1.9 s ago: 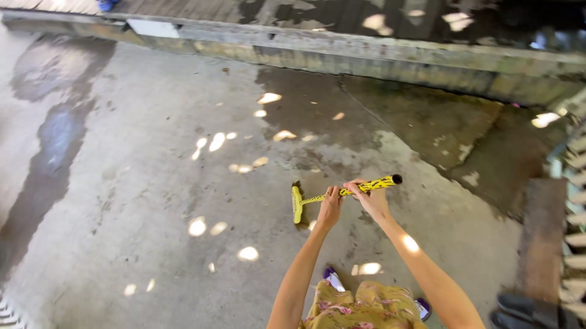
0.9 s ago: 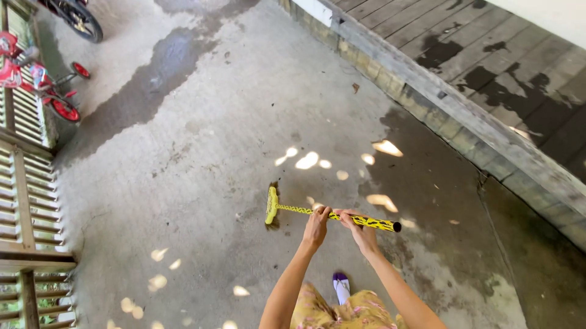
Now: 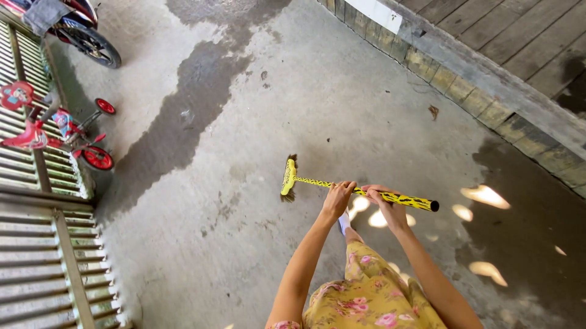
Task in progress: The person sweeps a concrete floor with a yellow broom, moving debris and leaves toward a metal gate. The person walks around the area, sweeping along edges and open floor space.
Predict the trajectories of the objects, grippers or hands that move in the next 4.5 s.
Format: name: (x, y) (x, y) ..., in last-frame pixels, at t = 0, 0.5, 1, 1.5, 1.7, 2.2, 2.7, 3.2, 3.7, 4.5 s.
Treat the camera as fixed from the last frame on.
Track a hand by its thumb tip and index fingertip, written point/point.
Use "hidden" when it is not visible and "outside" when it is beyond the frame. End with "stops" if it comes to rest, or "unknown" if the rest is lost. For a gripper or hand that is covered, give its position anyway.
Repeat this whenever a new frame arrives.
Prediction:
yellow broom with black-patterned handle: (341, 187) (283, 76) (238, 5) outside outside outside outside outside outside outside
left hand: (345, 193)/(355, 188) (293, 93)/(299, 88) (251, 28)/(257, 23) outside outside outside outside outside outside outside
right hand: (366, 189)/(364, 194) (292, 58)/(291, 63) outside outside outside outside outside outside outside outside

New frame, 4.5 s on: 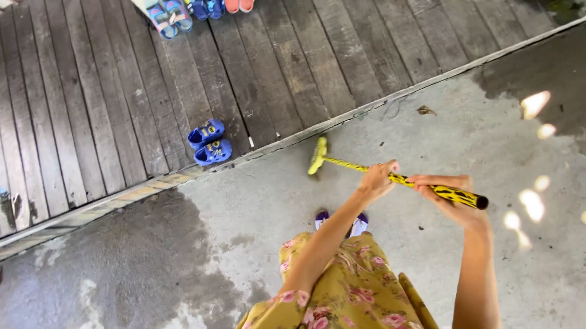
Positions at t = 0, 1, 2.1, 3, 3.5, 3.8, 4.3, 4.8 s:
yellow broom with black-patterned handle: (379, 173) (513, 188) (503, 193) outside (480, 202) outside (495, 159) outside
left hand: (394, 179)/(398, 170) (504, 194)/(504, 194) (489, 198)/(489, 200) (580, 195)/outside (474, 206)/(474, 206) (583, 185)/outside (483, 170)/(482, 170) (569, 129)/(567, 130)
right hand: (417, 189)/(413, 190) outside outside/(585, 211) outside (569, 217)/(563, 217) outside outside outside

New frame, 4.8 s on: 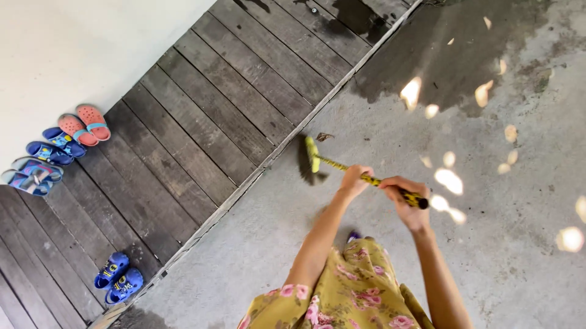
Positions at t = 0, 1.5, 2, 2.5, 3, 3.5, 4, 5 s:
yellow broom with black-patterned handle: (357, 174) (542, 136) (466, 182) (520, 195) (453, 283) (525, 282) outside outside
left hand: (372, 176)/(372, 178) (531, 147)/(529, 149) (459, 187)/(457, 187) (510, 192)/(509, 194) (447, 265)/(449, 267) (514, 259)/(516, 263) (502, 324)/(497, 306) outside
right hand: (387, 187)/(379, 187) outside (563, 172)/(560, 170) outside (540, 284)/(543, 290) outside outside outside

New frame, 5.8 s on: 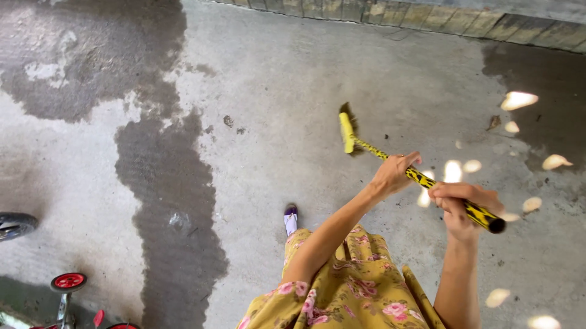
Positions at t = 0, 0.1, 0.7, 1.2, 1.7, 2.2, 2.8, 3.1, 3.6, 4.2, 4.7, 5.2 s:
yellow broom with black-patterned handle: (399, 166) (362, 169) (239, 183) (237, 154) (217, 128) (220, 70) (166, 63) (179, 40) (157, 53) (245, 44) (218, 61) (294, 59)
left hand: (412, 175)/(420, 164) (376, 173)/(385, 162) (263, 179)/(268, 173) (273, 160)/(273, 148) (242, 133)/(246, 125) (262, 94)/(263, 79) (200, 80)/(206, 74) (218, 72)/(225, 63) (186, 77)/(193, 70) (273, 81)/(281, 74) (239, 82)/(247, 79) (314, 86)/(320, 82)
right hand: (442, 186)/(433, 194) (411, 190)/(407, 197) (246, 195)/(241, 197) (242, 168)/(236, 168) (233, 122)/(227, 120) (201, 46)/(198, 52) (161, 45)/(152, 42) (142, 13)/(136, 13) (156, 44)/(152, 40) (217, 28)/(215, 28) (230, 57)/(226, 53) (267, 55)/(258, 56)

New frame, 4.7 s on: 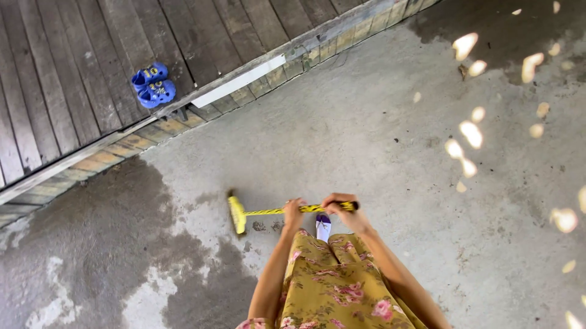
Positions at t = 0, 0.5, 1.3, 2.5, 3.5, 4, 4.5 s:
yellow broom with black-patterned handle: (291, 210) (390, 170) (367, 104) (525, 61) (573, 68) (543, 73) (574, 71)
left hand: (302, 207)/(310, 200) (397, 171)/(404, 166) (374, 119)/(378, 118) (513, 88)/(512, 93) (555, 95)/(553, 98) (516, 107)/(514, 106) (553, 99)/(556, 102)
right hand: (326, 208)/(321, 208) (406, 197)/(403, 205) (399, 95)/(396, 93) outside outside outside outside

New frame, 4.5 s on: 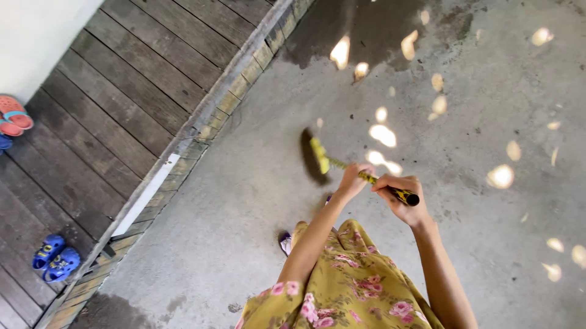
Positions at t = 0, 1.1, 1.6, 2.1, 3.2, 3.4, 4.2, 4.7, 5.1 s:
yellow broom with black-patterned handle: (357, 173) (281, 109) (292, 62) (338, 38) outside outside (392, 11) outside outside
left hand: (372, 172)/(376, 174) (302, 120)/(302, 122) (314, 89)/(311, 89) (356, 69)/(351, 70) (398, 4)/(395, 7) (372, 26)/(373, 27) (391, 45)/(388, 47) (456, 14)/(459, 20) (422, 29)/(417, 35)
right hand: (377, 189)/(374, 193) (306, 112)/(300, 110) (331, 48)/(325, 44) (349, 37)/(345, 34) outside outside outside outside outside

